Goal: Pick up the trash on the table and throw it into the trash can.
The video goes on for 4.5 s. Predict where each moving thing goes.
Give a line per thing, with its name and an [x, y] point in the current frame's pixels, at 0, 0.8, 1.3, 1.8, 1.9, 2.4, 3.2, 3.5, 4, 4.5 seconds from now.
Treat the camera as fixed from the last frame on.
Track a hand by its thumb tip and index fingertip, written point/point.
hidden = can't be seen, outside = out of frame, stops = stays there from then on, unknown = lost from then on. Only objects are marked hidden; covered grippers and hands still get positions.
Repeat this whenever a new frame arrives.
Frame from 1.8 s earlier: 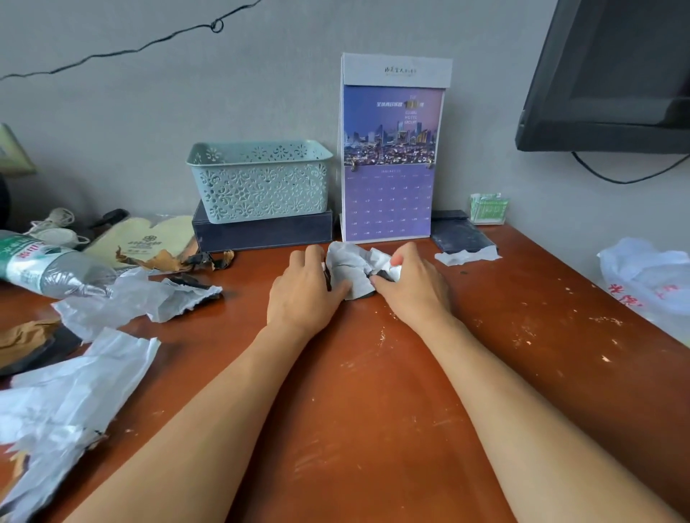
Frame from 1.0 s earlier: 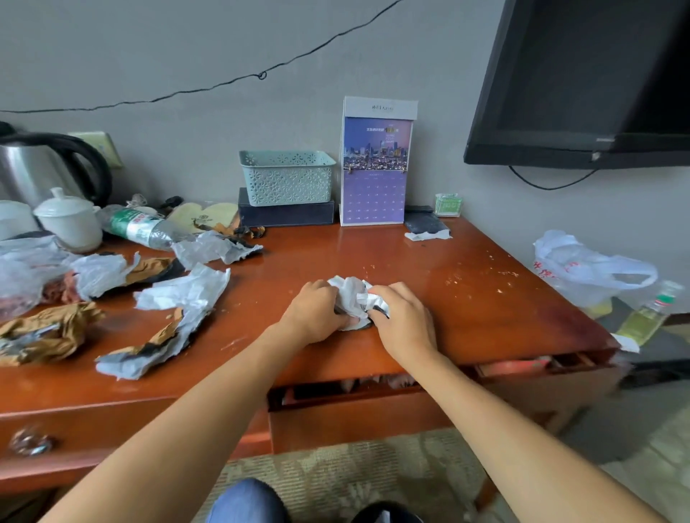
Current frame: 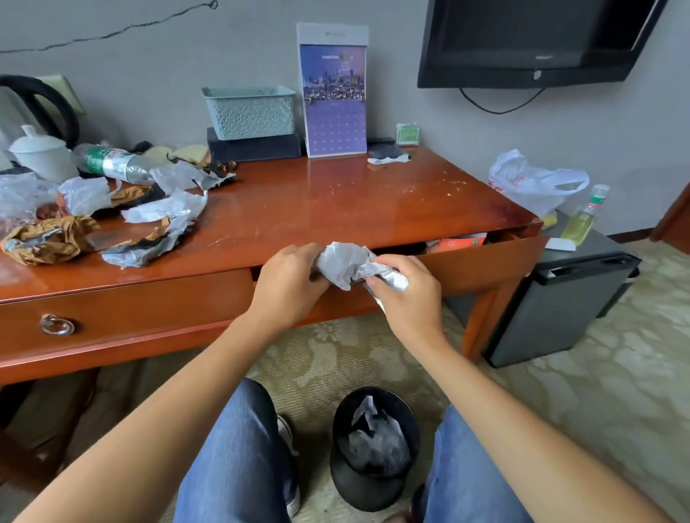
crumpled white paper: [350, 265] [383, 395] [378, 419] [387, 422] [387, 422] hidden hidden hidden hidden hidden
small white paper strip: [388, 160] [388, 160] [388, 160] [388, 160] [388, 160] [388, 160] [378, 159] [381, 165] [410, 173] [381, 303]
left hand: [327, 273]/[314, 275] [361, 404]/[361, 401] [374, 429]/[363, 402] [374, 390]/[374, 369] [381, 376]/[383, 354] [360, 229]/[362, 216] [367, 180]/[363, 171] [365, 178]/[362, 171] [356, 190]/[356, 185] [359, 338]/[368, 321]
right hand: [372, 279]/[372, 264] [408, 401]/[402, 404] [392, 430]/[398, 421] [400, 396]/[399, 379] [400, 385]/[398, 364] [419, 279]/[413, 247] [372, 158]/[382, 150] [379, 162]/[384, 163] [408, 170]/[404, 162] [385, 303]/[382, 299]

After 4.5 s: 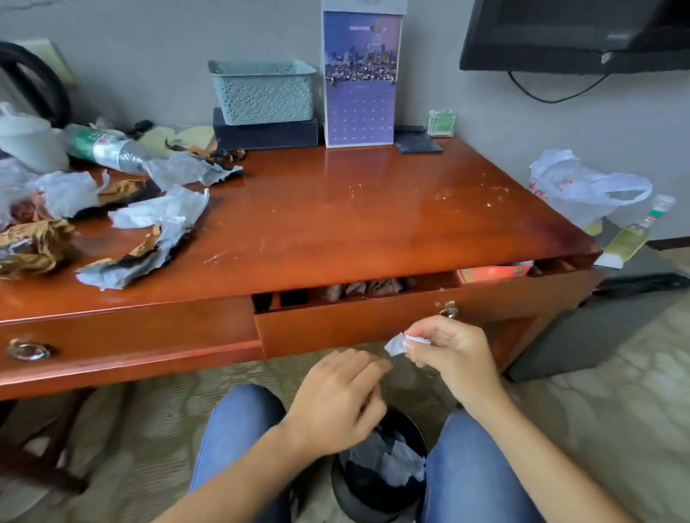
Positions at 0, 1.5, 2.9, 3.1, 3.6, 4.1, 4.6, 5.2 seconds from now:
torn white paper sheet: [162, 208] [162, 208] [320, 289] [378, 339] [399, 430] [394, 451] [368, 439] hidden
long brown and white wrapper strip: [127, 262] [127, 262] [186, 238] [307, 290] [378, 402] [381, 421] hidden hidden
left hand: [375, 387]/[388, 366] [154, 301]/[152, 274] [165, 272]/[166, 238] [278, 342]/[281, 305] [375, 427]/[371, 418] [375, 430]/[381, 430] [332, 405]/[346, 387] [167, 235]/[160, 235]
right hand: [409, 347]/[407, 344] [232, 297]/[212, 271] [323, 282]/[304, 276] [385, 332]/[367, 323] [420, 430]/[404, 418] [411, 435]/[406, 426] [386, 401]/[370, 379] [216, 223]/[219, 213]

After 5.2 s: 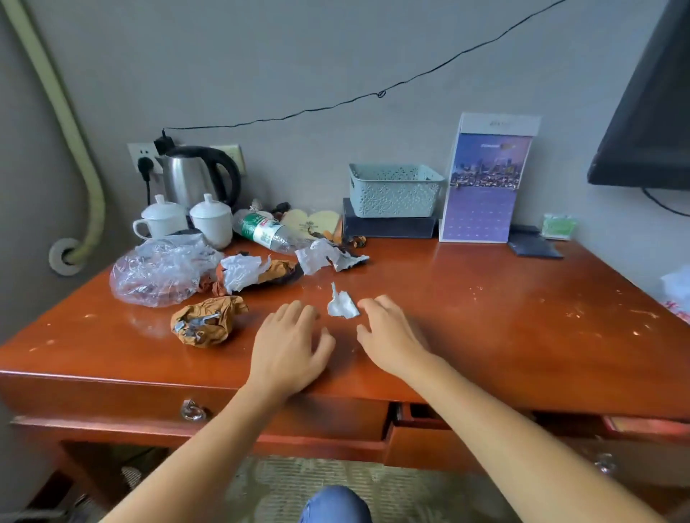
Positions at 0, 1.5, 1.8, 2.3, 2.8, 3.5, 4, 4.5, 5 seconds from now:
torn white wrapper with brown backing: [329, 257] [391, 326] [457, 380] [513, 425] [562, 466] outside outside outside outside
crumpled brown, white and red wrapper: [256, 272] [256, 272] [256, 272] [413, 326] [440, 381] outside outside outside outside
left hand: [321, 329]/[311, 326] [381, 362]/[360, 297] [457, 393]/[454, 343] [455, 392]/[461, 342] [456, 396]/[453, 366] outside outside outside outside
right hand: [360, 322]/[360, 310] [434, 348]/[423, 346] [468, 387]/[480, 357] [521, 443]/[560, 492] [556, 491]/outside outside outside outside outside

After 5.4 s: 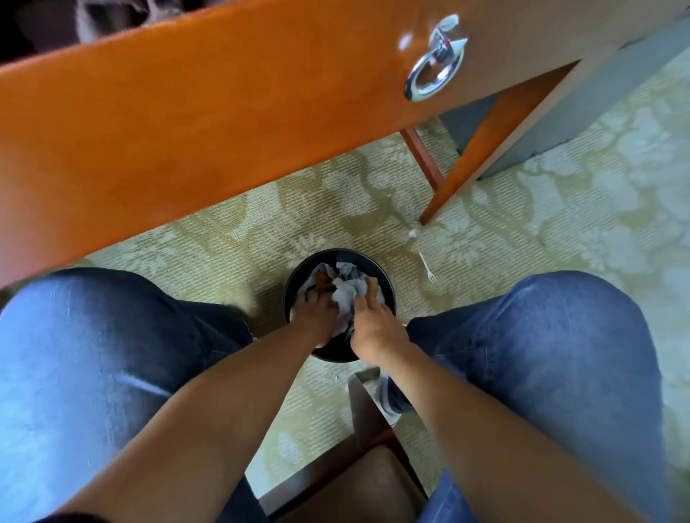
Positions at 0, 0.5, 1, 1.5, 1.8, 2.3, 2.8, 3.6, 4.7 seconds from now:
torn white wrapper with brown backing: [351, 293] [305, 461] [305, 461] [305, 461] [305, 461] [305, 461] [305, 461] [305, 461] hidden
crumpled brown, white and red wrapper: [325, 283] hidden hidden hidden hidden hidden hidden [307, 360] hidden
crumpled brown paper ball: hidden hidden hidden hidden hidden hidden hidden [284, 298] [315, 312]
clear plastic bag: hidden hidden hidden hidden hidden hidden hidden [368, 262] [340, 284]
left hand: [325, 331]/[331, 297] [299, 332]/[307, 279] unknown
right hand: [359, 328]/[359, 289] [330, 313]/[341, 273] [69, 359]/outside unknown

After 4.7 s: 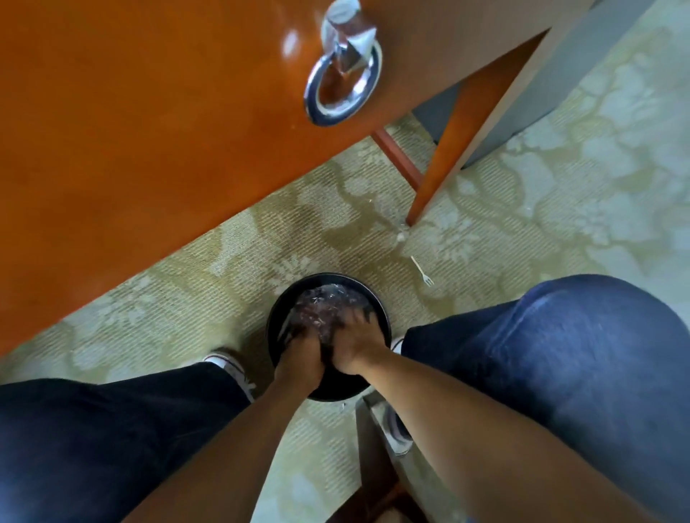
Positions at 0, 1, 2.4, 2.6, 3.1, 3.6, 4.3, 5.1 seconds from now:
crumpled brown paper ball: [305, 343] hidden hidden hidden hidden [307, 370] stops
crumpled brown paper with white lining: hidden hidden hidden hidden hidden [343, 389] [322, 337] [347, 341]

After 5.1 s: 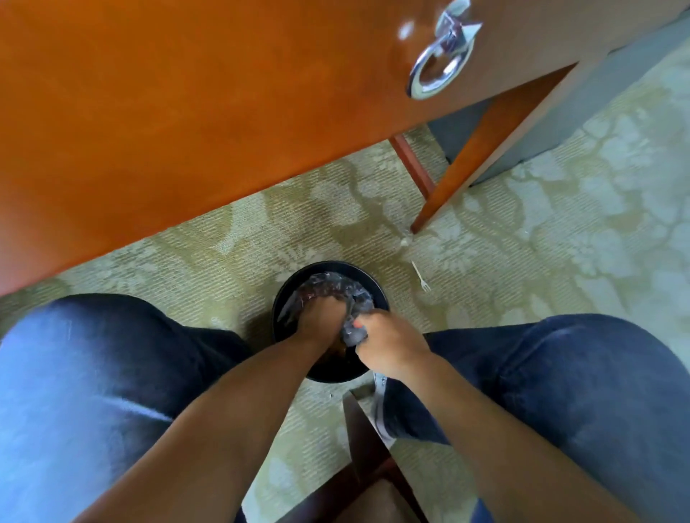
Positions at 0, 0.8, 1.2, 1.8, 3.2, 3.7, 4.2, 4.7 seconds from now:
clear plastic bag: [329, 291] [339, 320] stops
crumpled brown paper with white lining: [356, 324] hidden hidden hidden hidden hidden [332, 486] hidden
empty plastic bottle with green label: hidden hidden hidden hidden hidden hidden [272, 334] [332, 291]
left hand: [338, 318]/[334, 317] [164, 387]/[149, 295] unknown
right hand: [367, 341]/[363, 345] [225, 341]/[194, 260] unknown

